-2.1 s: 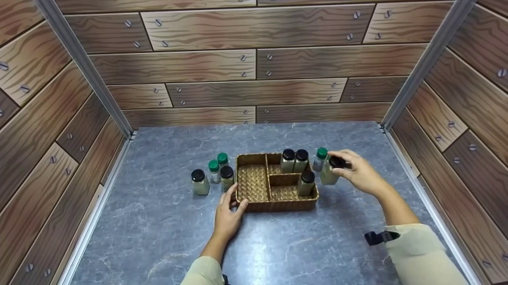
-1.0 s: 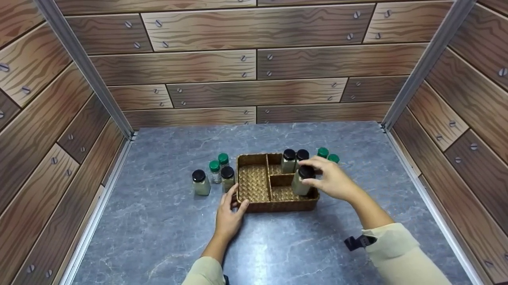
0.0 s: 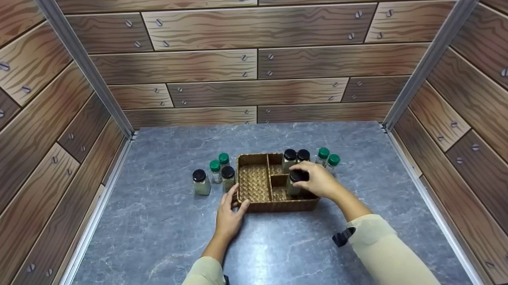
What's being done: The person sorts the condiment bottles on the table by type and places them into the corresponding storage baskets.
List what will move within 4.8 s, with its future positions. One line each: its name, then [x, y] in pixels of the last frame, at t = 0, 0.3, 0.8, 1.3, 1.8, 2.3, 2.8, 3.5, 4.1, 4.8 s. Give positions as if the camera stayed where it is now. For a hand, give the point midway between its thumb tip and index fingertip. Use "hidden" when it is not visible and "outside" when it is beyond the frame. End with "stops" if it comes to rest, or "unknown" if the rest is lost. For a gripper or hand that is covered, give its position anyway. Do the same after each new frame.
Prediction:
right hand: [297, 179] [297, 180] [296, 181] [296, 180] [296, 180] [301, 177] [324, 162] [337, 161] stops

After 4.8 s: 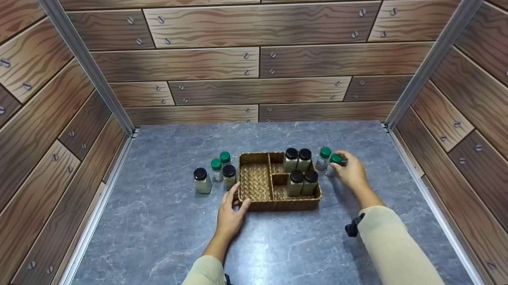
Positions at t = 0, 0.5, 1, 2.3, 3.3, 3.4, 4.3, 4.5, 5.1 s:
small green-capped shaker bottle: [333, 165] [334, 167] [336, 164] [291, 156] [265, 158] [264, 159] [262, 163] stops
right hand: [338, 162] [341, 164] [343, 160] [297, 152] [270, 155] [270, 157] [268, 160] stops

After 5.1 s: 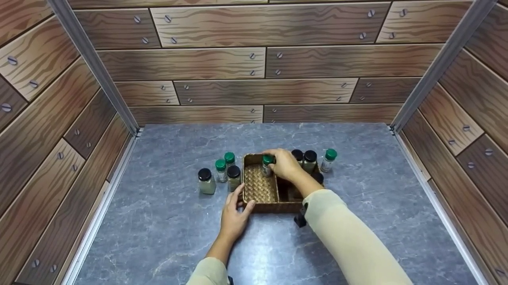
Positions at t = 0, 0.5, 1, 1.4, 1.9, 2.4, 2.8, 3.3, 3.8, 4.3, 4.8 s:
right hand: [272, 162] [274, 161] [288, 159] [309, 152] [334, 148] [336, 154] [333, 156] [333, 158] [332, 159] [339, 162] [336, 151]

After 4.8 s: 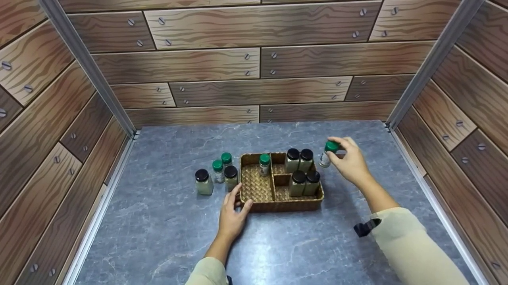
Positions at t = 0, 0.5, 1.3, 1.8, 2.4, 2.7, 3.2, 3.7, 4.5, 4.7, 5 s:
small green-capped shaker bottle: [328, 154] [302, 153] [255, 157] [253, 160] [254, 164] stops
right hand: [332, 149] [307, 149] [260, 154] [257, 157] [258, 161] [257, 162] [257, 162] [258, 161] [270, 162] [275, 165] [285, 167]

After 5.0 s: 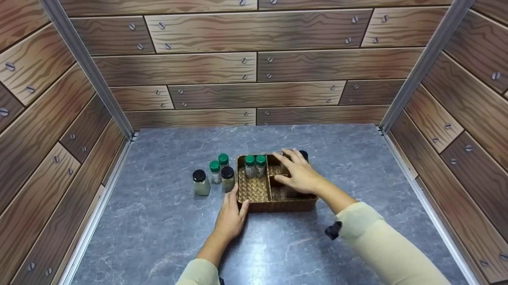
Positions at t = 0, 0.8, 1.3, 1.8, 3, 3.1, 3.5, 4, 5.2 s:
black-capped spice jar: [201, 182] [201, 182] [201, 182] [201, 182] [202, 182] [202, 183] [203, 183] [203, 186] [224, 177]
left hand: [250, 194] [241, 193] [215, 179] [201, 173] [210, 180] [211, 181] [212, 180] [213, 182] [233, 172]
right hand: [281, 167] [313, 178] [315, 185] stops

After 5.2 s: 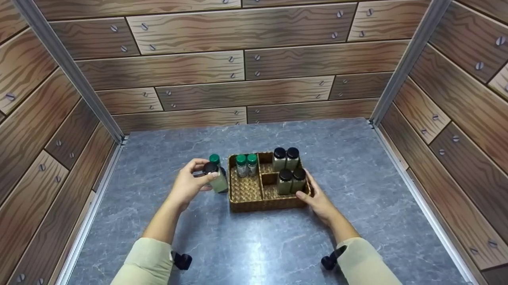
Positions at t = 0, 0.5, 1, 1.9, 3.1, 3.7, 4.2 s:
black-capped spice jar: [214, 177] [232, 170] [253, 162] [267, 158] stops
left hand: [224, 172] [242, 166] [263, 158] [276, 153] [276, 156] [276, 155] [273, 150]

